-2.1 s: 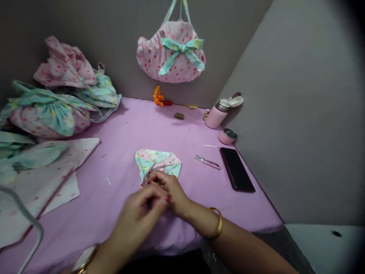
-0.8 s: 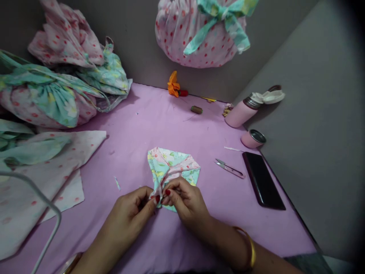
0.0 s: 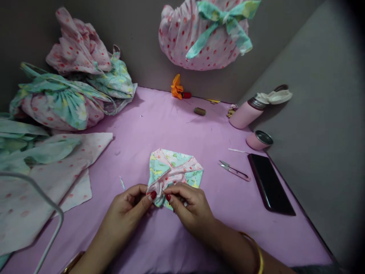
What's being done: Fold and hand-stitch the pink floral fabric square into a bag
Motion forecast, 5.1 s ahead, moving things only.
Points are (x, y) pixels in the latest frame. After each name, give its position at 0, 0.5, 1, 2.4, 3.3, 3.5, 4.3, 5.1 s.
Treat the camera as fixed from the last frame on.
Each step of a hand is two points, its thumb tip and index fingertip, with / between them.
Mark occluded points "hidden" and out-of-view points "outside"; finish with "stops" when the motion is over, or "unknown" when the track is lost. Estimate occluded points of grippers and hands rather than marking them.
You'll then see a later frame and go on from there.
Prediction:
left hand: (157, 194)/(158, 199) (156, 194)/(156, 201) (155, 194)/(157, 199) (155, 197)/(159, 194) (159, 197)/(161, 198) (157, 196)/(161, 197) (156, 208)/(161, 204) (159, 195)/(157, 200)
right hand: (170, 198)/(162, 197) (171, 199)/(157, 199) (171, 201)/(157, 199) (170, 201)/(160, 200) (169, 201)/(161, 204) (169, 201)/(161, 204) (170, 204)/(162, 208) (168, 202)/(161, 204)

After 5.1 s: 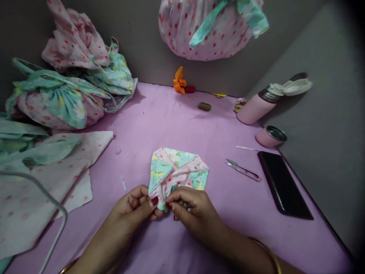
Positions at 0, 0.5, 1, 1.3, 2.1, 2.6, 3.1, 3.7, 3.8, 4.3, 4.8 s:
pink and mint floral fabric square: (178, 174) (178, 174) (179, 174) (179, 174) (179, 174) (180, 174) (180, 174) (176, 184) (177, 177) (170, 182) (170, 189)
left hand: (162, 198)/(159, 203) (163, 198)/(161, 199) (160, 199)/(160, 203) (162, 200)/(161, 205) (163, 199)/(165, 207) (168, 207)/(171, 211) (169, 207)/(169, 216) (160, 199)/(161, 191) (163, 200)/(158, 182) (151, 198)/(145, 174) (147, 208)/(144, 179)
right hand: (172, 204)/(164, 207) (171, 204)/(164, 207) (172, 206)/(165, 210) (171, 205)/(165, 208) (170, 205)/(166, 207) (169, 204)/(166, 206) (183, 189)/(181, 195) (201, 174)/(198, 166) (171, 214)/(175, 205) (180, 212)/(177, 214) (195, 219)/(192, 227)

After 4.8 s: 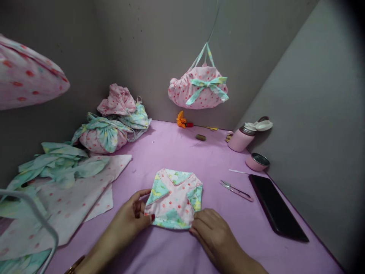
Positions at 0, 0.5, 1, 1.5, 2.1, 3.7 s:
pink and mint floral fabric square: (174, 199) (179, 201) (182, 198) (177, 196) (179, 186) (177, 175)
left hand: (157, 211)/(155, 191) (163, 204)/(160, 183) (177, 209)/(179, 188) (166, 170)/(163, 169) (173, 213)/(177, 184) (169, 163)/(168, 164)
right hand: (194, 225)/(192, 234) (204, 195)/(202, 200) (204, 183)/(201, 186) (195, 173)/(194, 174) (185, 192)/(186, 170) (195, 170)/(191, 163)

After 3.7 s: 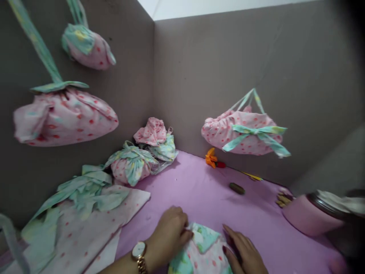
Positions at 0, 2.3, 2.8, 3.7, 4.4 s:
pink and mint floral fabric square: (202, 253) (215, 266) stops
olive green thread spool: (237, 188) outside (265, 248) stops
right hand: (228, 246)/(222, 229) (275, 273)/(250, 270) outside (238, 254)/(228, 239) outside

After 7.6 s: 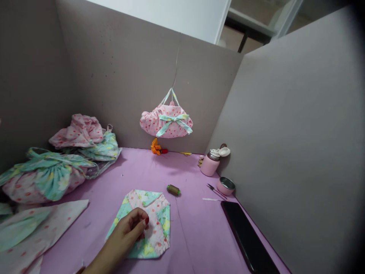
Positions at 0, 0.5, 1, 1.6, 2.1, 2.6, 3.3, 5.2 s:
orange fabric scrap: (156, 147) (156, 147) (156, 147) (156, 147) (156, 147) (164, 166) (170, 204) (152, 153)
left hand: (150, 219)/(149, 224) (148, 219)/(147, 223) (151, 220)/(149, 226) (155, 198)/(156, 195) (156, 147)/(153, 145) (164, 163)/(165, 164) (170, 201)/(170, 195) (149, 154)/(151, 158)

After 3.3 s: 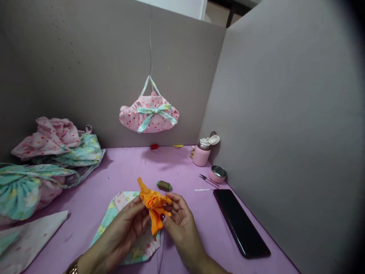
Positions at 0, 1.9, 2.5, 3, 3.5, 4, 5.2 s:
orange fabric scrap: (153, 204) (137, 150) (129, 152) stops
left hand: (152, 202)/(153, 195) (131, 152)/(135, 157) (132, 228)/(136, 233) (143, 225)/(148, 227) (155, 203)/(154, 212) (153, 208)/(151, 215) (143, 203)/(139, 200)

